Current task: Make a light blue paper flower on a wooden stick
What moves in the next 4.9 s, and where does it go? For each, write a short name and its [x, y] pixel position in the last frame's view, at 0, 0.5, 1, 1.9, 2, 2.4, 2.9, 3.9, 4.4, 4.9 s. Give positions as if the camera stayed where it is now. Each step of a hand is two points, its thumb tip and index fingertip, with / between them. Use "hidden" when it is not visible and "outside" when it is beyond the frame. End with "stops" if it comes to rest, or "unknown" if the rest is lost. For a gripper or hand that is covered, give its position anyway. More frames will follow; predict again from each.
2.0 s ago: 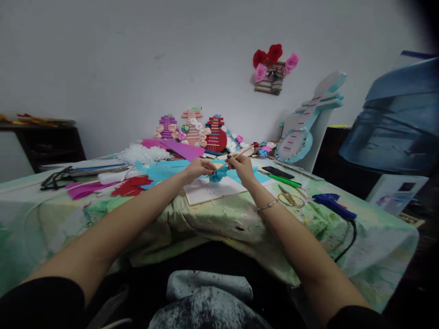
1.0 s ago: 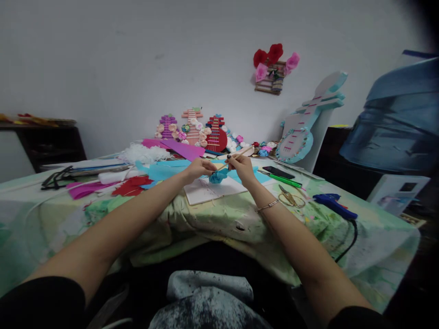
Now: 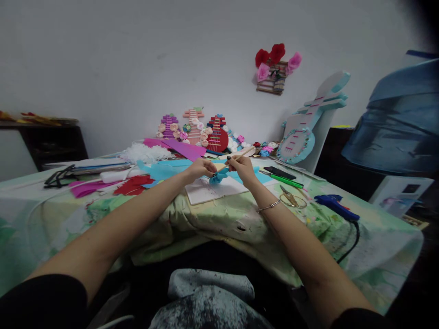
thin wooden stick: [235, 160] [235, 160] [235, 161] [235, 161] [235, 161] [238, 156] [255, 152] [239, 164] [236, 168] [233, 164]
left hand: [215, 177]/[216, 172] [215, 177]/[216, 172] [215, 177]/[216, 172] [216, 177]/[216, 172] [216, 177]/[216, 172] [218, 176]/[218, 171] [216, 168]/[216, 163] [215, 164]/[220, 162] [220, 170]/[221, 170] [219, 177]/[221, 174]
right hand: [228, 157]/[226, 164] [227, 157]/[226, 165] [227, 158]/[226, 165] [225, 159]/[225, 167] [223, 162]/[225, 168] [230, 155]/[230, 162] [250, 157]/[253, 141] [225, 165]/[226, 163] [220, 169]/[222, 171] [219, 170]/[221, 174]

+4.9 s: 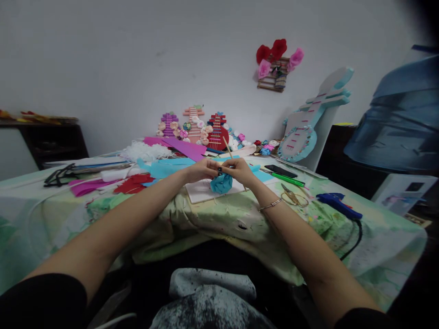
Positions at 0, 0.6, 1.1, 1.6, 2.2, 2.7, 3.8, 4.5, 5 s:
light blue paper flower: [222, 183] [219, 177] [221, 178] [222, 181] [219, 178] [219, 179] [212, 175] stops
left hand: [220, 176]/[222, 172] [221, 169]/[221, 168] [220, 171]/[219, 168] [220, 175]/[219, 171] [221, 174]/[218, 169] [220, 174]/[218, 169] [218, 166]/[218, 163] [219, 167]/[218, 163] [219, 162]/[219, 162]
right hand: [219, 168]/[221, 172] [225, 171]/[223, 169] [224, 170]/[224, 168] [222, 171]/[223, 171] [224, 172]/[222, 169] [226, 173]/[222, 169] [226, 165]/[222, 164] [230, 166]/[224, 165] [230, 165]/[225, 164]

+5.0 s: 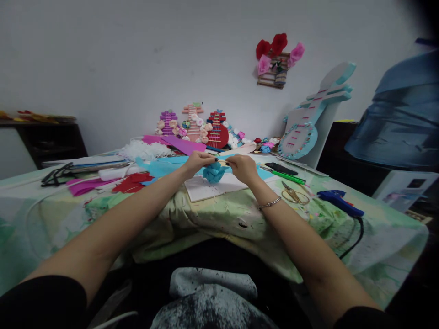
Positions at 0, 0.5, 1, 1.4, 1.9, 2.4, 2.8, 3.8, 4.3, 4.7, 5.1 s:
left hand: [219, 160]/[218, 160] [219, 163]/[219, 160] [220, 165]/[220, 160] [222, 165]/[221, 163] [221, 166]/[221, 162] [221, 169]/[222, 162] [221, 165]/[221, 161] [221, 168]/[221, 166] [218, 172]/[221, 171] stops
right hand: [230, 163]/[225, 162] [229, 162]/[227, 164] [224, 161]/[229, 166] [224, 161]/[230, 167] [224, 161]/[230, 165] [225, 162]/[231, 163] [225, 161]/[232, 162] [224, 164]/[232, 166] [221, 166]/[231, 170] [225, 166]/[230, 167] [227, 166]/[228, 166]

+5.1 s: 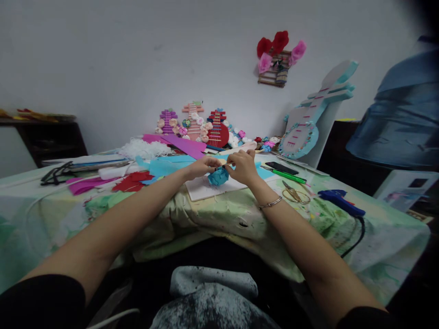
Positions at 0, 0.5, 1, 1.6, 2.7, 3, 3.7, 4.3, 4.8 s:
thin wooden stick: [232, 164] [231, 162] [232, 162] [231, 161] [233, 146] [234, 146] [233, 145] [232, 142] [237, 151]
left hand: [221, 173]/[222, 170] [217, 170]/[220, 167] [220, 171]/[220, 169] [219, 171]/[218, 167] [219, 164]/[217, 163] [220, 164]/[218, 163] [222, 164]/[219, 163] [222, 165]/[218, 163] [221, 169]/[218, 166]
right hand: [228, 165]/[229, 165] [225, 164]/[229, 163] [224, 164]/[227, 164] [227, 163]/[227, 162] [222, 164]/[224, 168] [220, 168]/[223, 169] [222, 169]/[223, 169] [221, 169]/[223, 170] [234, 147]/[232, 152]

